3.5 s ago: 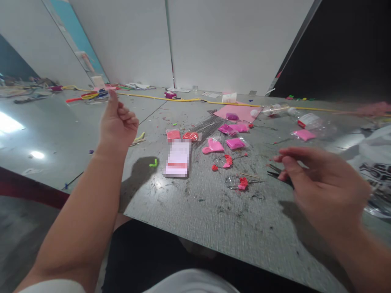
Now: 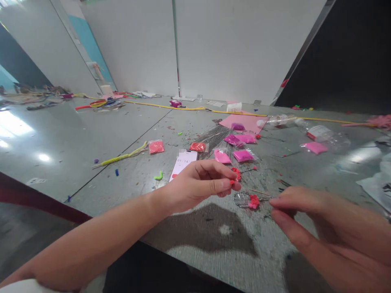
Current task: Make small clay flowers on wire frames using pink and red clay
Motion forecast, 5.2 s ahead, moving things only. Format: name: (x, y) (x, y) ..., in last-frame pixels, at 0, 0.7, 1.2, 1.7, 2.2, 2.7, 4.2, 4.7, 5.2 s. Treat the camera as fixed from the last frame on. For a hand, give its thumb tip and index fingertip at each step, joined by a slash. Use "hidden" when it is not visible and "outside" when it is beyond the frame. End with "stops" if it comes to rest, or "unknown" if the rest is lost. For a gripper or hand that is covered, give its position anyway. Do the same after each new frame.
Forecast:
left hand: (235, 185)/(234, 179) (248, 205)/(251, 196) (243, 197)/(240, 186) (241, 211)/(237, 200) (242, 228)/(245, 226) (246, 232)/(241, 236) (241, 197)/(243, 191) (227, 186)/(239, 179) (214, 190)/(219, 190)
right hand: (274, 212)/(272, 202) (253, 203)/(247, 200) (244, 202)/(238, 195) (245, 209)/(234, 208) (246, 184)/(246, 191) (225, 182)/(222, 188) (245, 205)/(238, 195) (251, 200)/(245, 201) (225, 220)/(223, 228)

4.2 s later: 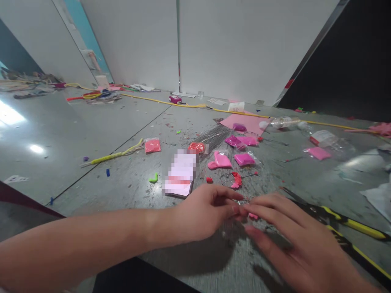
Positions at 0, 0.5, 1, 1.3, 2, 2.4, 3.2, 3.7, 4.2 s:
left hand: (245, 210)/(247, 203) (230, 197)/(243, 188) (214, 198)/(219, 198) (216, 194)/(215, 198) (215, 195)/(219, 196) (216, 196)/(217, 197) (236, 219)/(237, 212) (241, 254)/(242, 222) (246, 249)/(243, 228)
right hand: (251, 222)/(243, 209) (256, 216)/(250, 216) (226, 235)/(223, 243) (217, 231)/(213, 221) (214, 270)/(210, 239) (218, 262)/(210, 237) (247, 245)/(233, 241) unknown

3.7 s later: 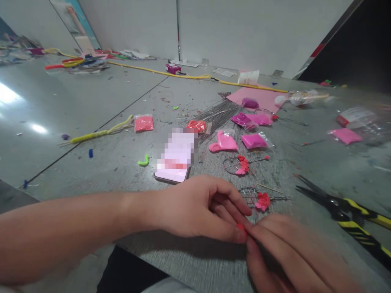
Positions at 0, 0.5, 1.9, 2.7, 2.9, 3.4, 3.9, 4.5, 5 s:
red clay lump: hidden hidden hidden hidden hidden (236, 206) (249, 216) (207, 191) (207, 191)
left hand: (249, 267)/(250, 219) (257, 262)/(251, 228) (232, 184)/(230, 191) (258, 237)/(248, 237) (238, 207)/(234, 208) (232, 208)/(238, 208) (264, 240)/(268, 223) (217, 155)/(217, 151) (195, 141)/(188, 126)

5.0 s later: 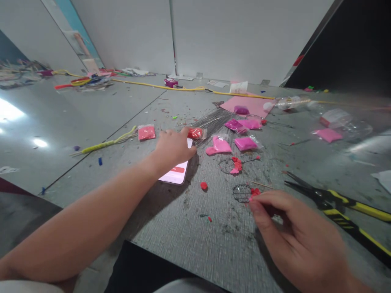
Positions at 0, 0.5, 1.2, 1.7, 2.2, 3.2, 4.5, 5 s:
smartphone showing a timer: (178, 165) (171, 174) (171, 168) stops
left hand: (193, 146)/(186, 133) (196, 149)/(185, 134) (237, 198)/(235, 201) (237, 199)/(235, 203) (241, 199)/(236, 204) (243, 207)/(239, 215) (243, 203)/(237, 210) (248, 208)/(236, 212)
right hand: (256, 203)/(255, 205) (256, 203)/(249, 194) (260, 205)/(250, 190) (263, 198)/(251, 183) (258, 210)/(252, 208) (251, 211)/(239, 194) (252, 211)/(247, 205) (265, 222)/(262, 219)

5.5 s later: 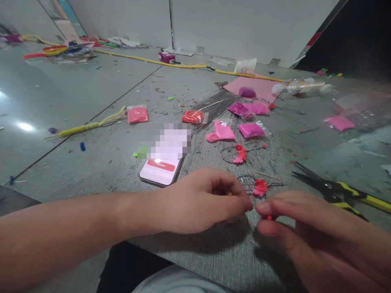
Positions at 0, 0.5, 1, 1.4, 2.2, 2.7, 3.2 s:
tiny red clay petal: (269, 217) hidden hidden hidden (268, 216) (272, 211) (294, 210)
left hand: (262, 215)/(247, 216) (255, 223)/(249, 222) (252, 217)/(249, 216) (253, 220)/(249, 217) (249, 201)/(245, 209) (202, 211)/(199, 213) (247, 203)/(249, 206)
right hand: (262, 222)/(262, 211) (258, 222)/(244, 216) (262, 214)/(250, 211) (259, 213)/(248, 216) (256, 211)/(255, 203) (260, 205)/(259, 205) (283, 206)/(276, 206)

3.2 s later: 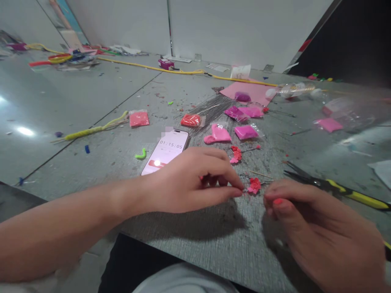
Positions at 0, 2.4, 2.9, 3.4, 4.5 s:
red clay lump: hidden (204, 173) (204, 173) hidden (246, 194)
tiny red clay petal: (278, 201) (283, 253) (242, 243) (225, 213) (225, 213)
left hand: (238, 196)/(240, 199) (272, 284)/(323, 271) (246, 246)/(247, 249) (220, 193)/(220, 193) (258, 205)/(248, 193)

